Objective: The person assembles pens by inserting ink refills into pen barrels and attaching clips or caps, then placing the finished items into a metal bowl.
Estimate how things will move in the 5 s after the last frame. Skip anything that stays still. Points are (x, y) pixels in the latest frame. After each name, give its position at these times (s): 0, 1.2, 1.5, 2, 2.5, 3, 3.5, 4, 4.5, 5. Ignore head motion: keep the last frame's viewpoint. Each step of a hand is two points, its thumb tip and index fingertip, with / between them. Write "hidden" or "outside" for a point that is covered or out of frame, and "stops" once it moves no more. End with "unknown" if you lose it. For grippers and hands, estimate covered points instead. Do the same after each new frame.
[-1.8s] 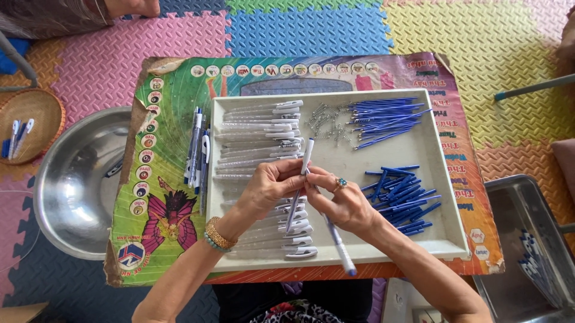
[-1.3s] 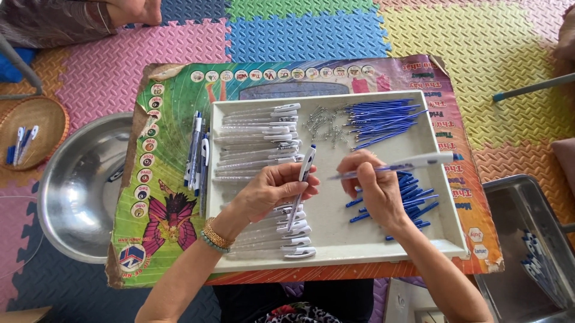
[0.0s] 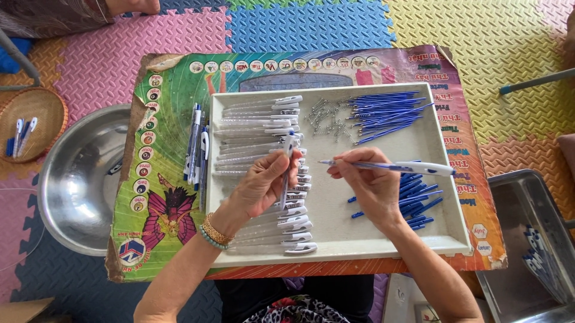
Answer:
white and blue retractable pen: (388, 167) (405, 188) (400, 189) (396, 183) (395, 178) (378, 221) (383, 140) (373, 141) (360, 153) (375, 130)
white and blue retractable pen: (287, 170) (328, 178) (326, 178) (325, 183) (323, 187) (322, 190) (320, 175) (319, 175) (315, 176) (313, 157)
left hand: (287, 159)/(299, 157) (331, 182)/(341, 154) (331, 183)/(340, 158) (332, 187)/(337, 161) (332, 188)/(335, 164) (333, 186)/(335, 166) (320, 182)/(332, 172) (314, 184)/(330, 177) (314, 185)/(325, 189) (304, 152)/(320, 163)
right hand: (339, 164)/(341, 160) (346, 176)/(352, 171) (343, 177)/(348, 170) (339, 176)/(342, 169) (341, 175)/(346, 172) (335, 185)/(335, 189) (356, 154)/(349, 158) (352, 161)/(351, 166) (351, 165)/(354, 167) (354, 157)/(354, 164)

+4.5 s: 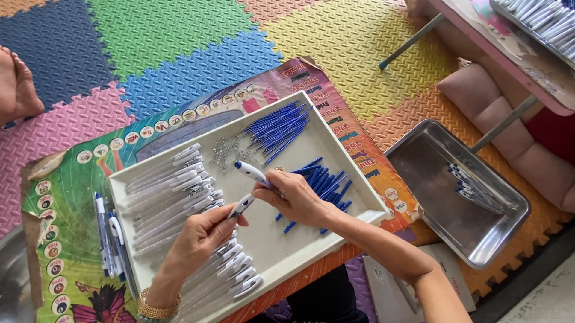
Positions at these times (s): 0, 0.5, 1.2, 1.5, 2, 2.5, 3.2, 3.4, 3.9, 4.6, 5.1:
white and blue retractable pen: (261, 179) (265, 153) (282, 185) (299, 208) (291, 163) (273, 162) (298, 147) (301, 172) (294, 199) (288, 223) (287, 241)
white and blue retractable pen: (231, 216) (224, 199) (204, 198) (201, 194) (216, 198) (230, 204) (239, 202) (229, 211) (236, 214) (239, 218) (236, 223)
left hand: (235, 224)/(248, 222) (212, 198)/(233, 201) (185, 184)/(191, 177) (180, 182)/(185, 178) (225, 201)/(220, 182) (238, 208)/(235, 191) (241, 212)/(249, 194) (233, 208)/(241, 193) (240, 214)/(242, 191) stops
right hand: (257, 193)/(262, 192) (258, 183)/(261, 190) (257, 198)/(252, 206) (257, 215)/(262, 214) (275, 165)/(258, 184) (251, 177)/(243, 182) (277, 153)/(267, 166) (283, 172)/(272, 184) (243, 207)/(246, 200) (244, 215)/(249, 215) (249, 221)/(251, 223)

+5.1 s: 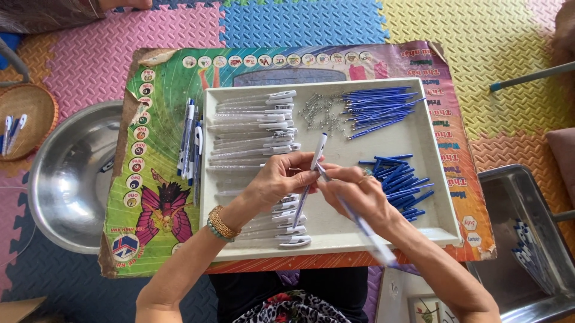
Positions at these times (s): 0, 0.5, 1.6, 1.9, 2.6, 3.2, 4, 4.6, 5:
white and blue retractable pen: (357, 219) (373, 138) (352, 143) (353, 147) (352, 165) (361, 150) (359, 150) (362, 176) (386, 151)
white and blue retractable pen: (308, 180) (318, 170) (314, 168) (313, 174) (310, 180) (317, 174) (314, 170) (311, 186) (221, 288)
left hand: (321, 173)/(325, 157) (315, 177)/(326, 159) (303, 173)/(318, 163) (309, 178)/(325, 166) (309, 186)/(324, 175) (308, 180)/(323, 168) (303, 172)/(321, 165) (309, 190)/(324, 180) (231, 291)/(238, 280)
right hand: (326, 184)/(329, 187) (352, 156)/(350, 156) (352, 163)/(348, 161) (347, 170)/(346, 168) (348, 175)/(343, 172) (353, 169)/(348, 167) (353, 171)/(346, 174) (353, 183)/(349, 184) (366, 175)/(353, 183)

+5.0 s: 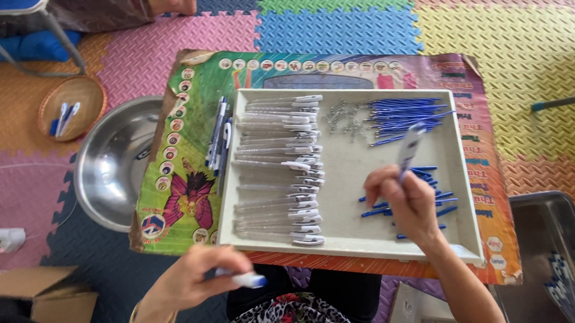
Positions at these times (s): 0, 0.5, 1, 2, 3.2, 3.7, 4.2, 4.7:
white and blue retractable pen: (406, 160) (407, 156) (413, 154) (408, 167) (365, 215) (382, 135) (443, 155) (452, 115)
clear pen with white clip: (217, 130) (217, 130) (218, 131) (329, 169) (327, 177) (322, 194) (315, 189) (313, 139)
thin blue ink refill: hidden hidden hidden hidden hidden hidden (366, 158) (392, 140)
left hand: (243, 281)/(250, 271) (200, 274)/(188, 267) (221, 136)/(214, 125) (330, 169)/(341, 158) (332, 176)/(338, 158) (326, 195)/(342, 171) (316, 194)/(335, 172) (316, 142)/(331, 134)
right hand: (384, 183)/(370, 189) (399, 161)/(380, 180) (398, 161)/(380, 168) (348, 161)/(355, 157) (332, 177)/(333, 179) (359, 144)/(354, 155) (430, 156)/(431, 169) (424, 113)/(414, 115)

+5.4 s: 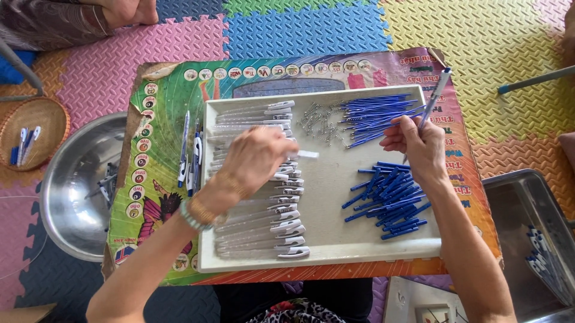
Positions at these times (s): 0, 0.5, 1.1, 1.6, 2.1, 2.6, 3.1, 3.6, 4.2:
white and blue retractable pen: (426, 115) (369, 136) (394, 130) (325, 172) (399, 143) (375, 166) (372, 169) (342, 231) (362, 145)
clear pen with white clip: (280, 153) (254, 175) (251, 177) hidden hidden hidden hidden hidden hidden
clear pen with white clip: (184, 148) (184, 148) (169, 140) (280, 149) (302, 170) (306, 176) (307, 178) (305, 183) (305, 213)
left hand: (279, 155)/(292, 153) (252, 187)/(257, 176) (178, 159)/(174, 151) (298, 163)/(290, 124) (308, 170)/(309, 137) (314, 181)/(317, 155) (314, 184)/(316, 162) (314, 185)/(315, 166) (312, 215)/(327, 173)
right hand: (405, 119)/(390, 125) (371, 143)/(372, 138) (378, 135)/(370, 141) (318, 179)/(313, 184) (371, 144)/(349, 166) (318, 168)/(325, 164) (317, 172)/(322, 166) (313, 189)/(311, 194) (332, 155)/(325, 165)

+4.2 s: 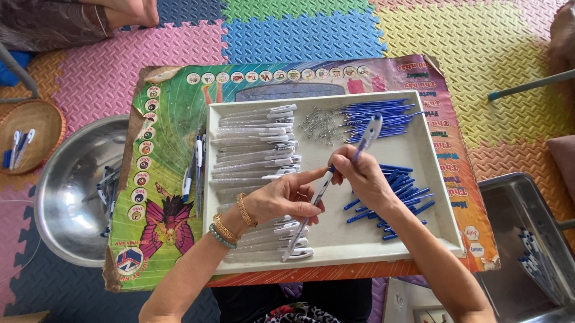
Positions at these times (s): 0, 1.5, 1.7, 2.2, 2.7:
white and blue retractable pen: (363, 145) (375, 113) (381, 124) (392, 138) (385, 143)
clear pen with white clip: (309, 212) (267, 114) (282, 119) (253, 197) (240, 180)
thin blue ink refill: hidden (331, 133) (342, 134) (366, 146) (366, 146)
left hand: (315, 214)/(329, 173) (278, 130)/(281, 133) (291, 128)/(292, 130) (258, 204)/(265, 196) (240, 186)/(218, 159)
right hand: (335, 155)/(327, 165) (360, 134)/(355, 130) (369, 136)/(363, 130) (399, 142)/(387, 133) (385, 147)/(378, 136)

